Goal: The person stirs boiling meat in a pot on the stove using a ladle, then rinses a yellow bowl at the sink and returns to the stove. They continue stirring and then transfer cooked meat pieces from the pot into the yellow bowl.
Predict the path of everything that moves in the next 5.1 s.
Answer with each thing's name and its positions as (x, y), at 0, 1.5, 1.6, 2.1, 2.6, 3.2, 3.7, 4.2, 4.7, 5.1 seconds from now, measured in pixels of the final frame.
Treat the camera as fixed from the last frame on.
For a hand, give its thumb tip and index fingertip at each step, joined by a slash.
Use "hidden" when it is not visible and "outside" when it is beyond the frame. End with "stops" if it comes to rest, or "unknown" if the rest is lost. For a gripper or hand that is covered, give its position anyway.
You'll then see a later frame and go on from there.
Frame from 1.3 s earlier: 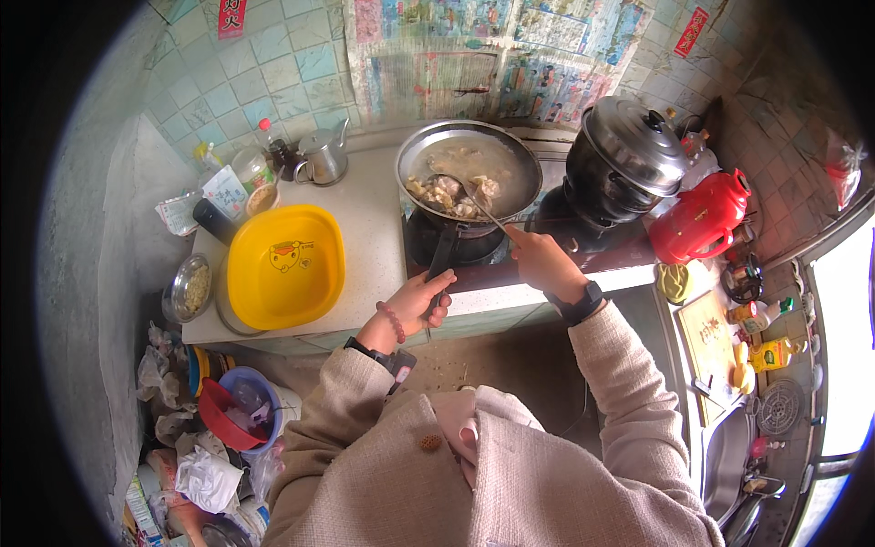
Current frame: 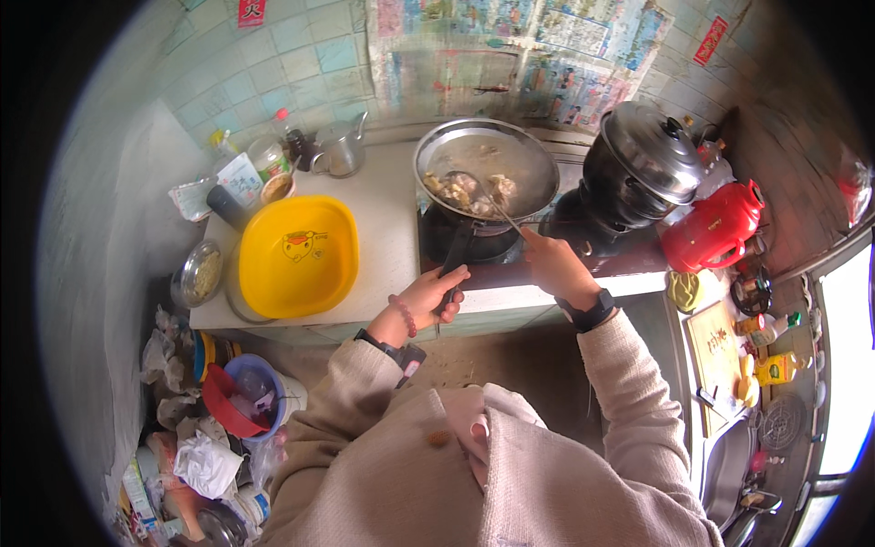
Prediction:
metal ladle: (495, 205) (515, 209) (515, 209) (517, 212) (519, 214) (516, 215) (516, 212) (515, 195) (501, 210) (494, 217)
left hand: (463, 265)/(467, 279) (443, 284)/(451, 288) stops
right hand: (534, 262)/(522, 233) (561, 251)/(545, 236) (566, 250)/(548, 232) (569, 250)/(554, 240) (572, 252)/(562, 251) (565, 238)/(548, 229) (561, 229)/(546, 228) (564, 225)/(548, 217) (547, 248)/(531, 235) (537, 258)/(525, 246)

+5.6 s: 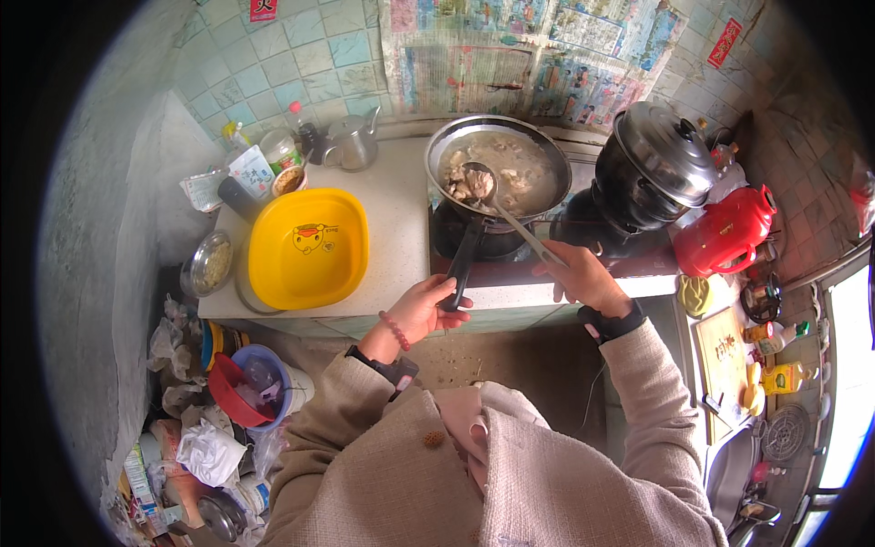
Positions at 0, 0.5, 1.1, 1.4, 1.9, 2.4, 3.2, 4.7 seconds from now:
metal ladle: (507, 216) (510, 217) (526, 215) (526, 201) (443, 211) (386, 239) (533, 186) (535, 235)
left hand: (451, 280)/(459, 285) (451, 279)/(459, 286) (343, 295)/(359, 303) (318, 305)/(332, 311) (308, 307)/(317, 310) (299, 308)/(306, 310) (287, 319)/(294, 320) (256, 369)/(267, 375)
right hand: (552, 264)/(541, 249) (557, 262)/(543, 247) (567, 241)/(552, 233) (565, 230)/(550, 224) (481, 249)/(469, 236) (414, 283)/(406, 268) (564, 260)/(554, 225) (582, 308)/(583, 309)

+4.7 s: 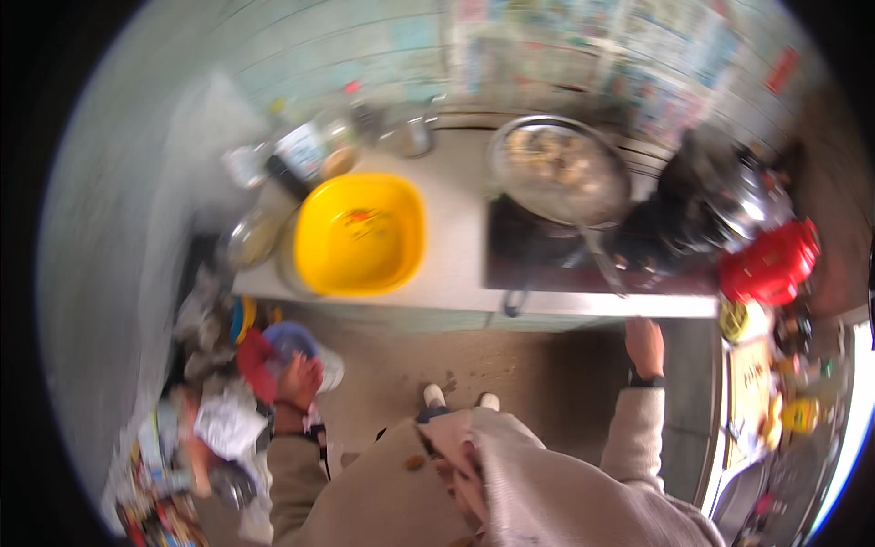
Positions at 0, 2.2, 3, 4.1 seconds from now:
left hand: (292, 350)/(303, 356) (248, 256)/(238, 256) (245, 259)/(242, 250) (245, 250)/(239, 253)
right hand: (630, 321)/(630, 323) (426, 414)/(433, 415) (423, 417)/(429, 418) (420, 414)/(425, 419)

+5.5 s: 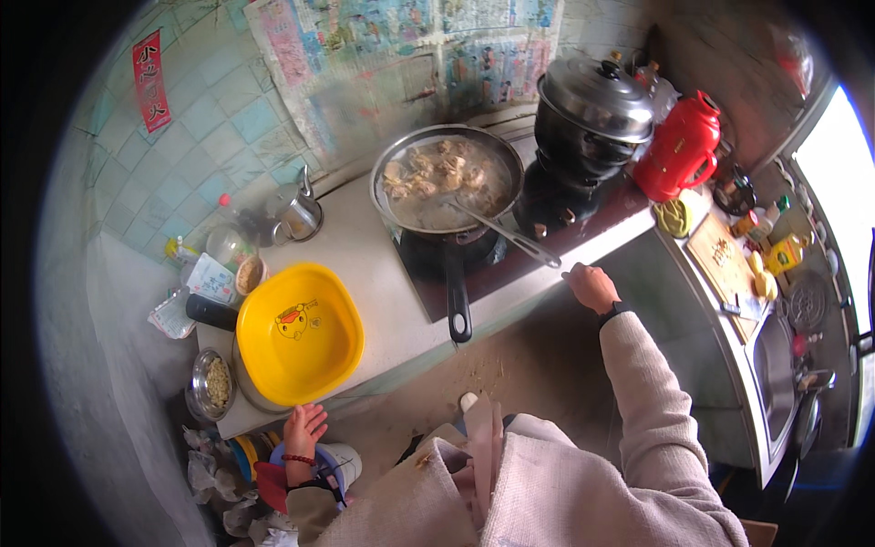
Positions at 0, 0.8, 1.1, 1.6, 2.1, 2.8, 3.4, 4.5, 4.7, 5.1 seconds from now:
metal ladle: (495, 227) (495, 227) (495, 227) (495, 227) (493, 213) (490, 195) (503, 163) (478, 204) stops
yellow plastic bowl with duck print: (299, 335) (312, 326) (332, 311) (315, 326) (263, 459) (318, 309) (317, 305) (318, 304) (317, 302) (316, 297)
left hand: (293, 405)/(309, 405) (303, 389)/(307, 384) (319, 375)/(320, 368) (307, 410)/(308, 407) (304, 540)/(295, 537) (315, 385)/(316, 378) (337, 376)/(330, 370) (334, 372)/(334, 361) stops
right hand: (564, 275)/(576, 277) (537, 238)/(545, 231) (538, 237)/(544, 235) (560, 223)/(565, 229) (541, 230)/(540, 220) (550, 205)/(528, 187) (529, 186)/(524, 179) (525, 210)/(513, 217) (527, 216)/(515, 222) (534, 225)/(522, 229)

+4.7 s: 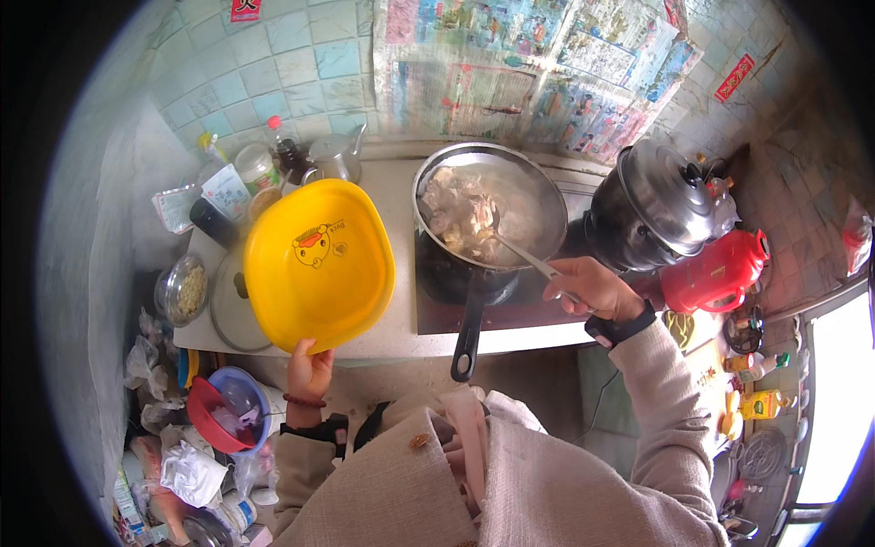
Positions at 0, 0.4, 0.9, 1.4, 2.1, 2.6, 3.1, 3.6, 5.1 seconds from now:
metal ladle: (511, 246) (510, 245) (515, 260) (515, 270) (514, 271) (513, 269) (514, 268) (515, 269) (527, 241)
yellow plastic bowl with duck print: (319, 265) (319, 261) (324, 262) (329, 262) (333, 267) (337, 270) (336, 271) (339, 272) (345, 275)
scoop of cooked meat pieces: hidden (476, 218) (481, 230) (483, 240) (482, 240) (481, 240) (482, 240) (483, 241) (496, 211)
right hand: (555, 283)/(541, 282) (557, 295)/(544, 292) (556, 324)/(544, 310) (548, 345)/(550, 316) (550, 349)/(552, 315) (550, 349)/(552, 316) (551, 349)/(553, 316) (555, 347)/(554, 314) (583, 287)/(566, 276)

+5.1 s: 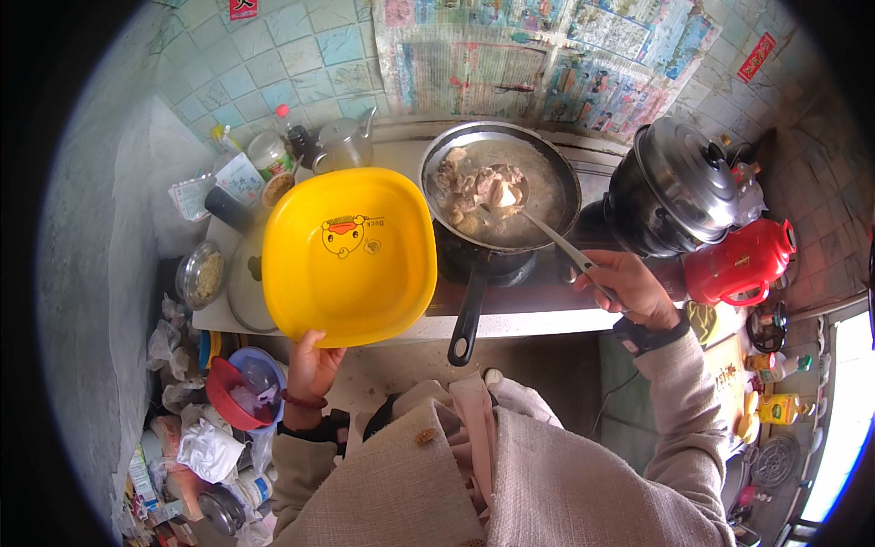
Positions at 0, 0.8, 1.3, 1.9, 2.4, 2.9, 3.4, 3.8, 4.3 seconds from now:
metal ladle: (536, 222) (476, 237) (441, 222) (563, 174) (536, 220) (519, 233) (517, 237) stops
yellow plastic bowl with duck print: (350, 257) (356, 258) (354, 267) (336, 267) (333, 269) (334, 269) (339, 267) stops
scoop of cooked meat pieces: (500, 190) (422, 200) (374, 288) (360, 282) (358, 283) (361, 284) stops
right hand: (592, 272)/(575, 260) (542, 295)/(525, 274) (527, 291)/(513, 268) (605, 233)/(602, 210) (573, 259)/(564, 262) (567, 274)/(554, 272) (567, 300)/(559, 285) (563, 317)/(559, 285) (565, 324)/(562, 287)

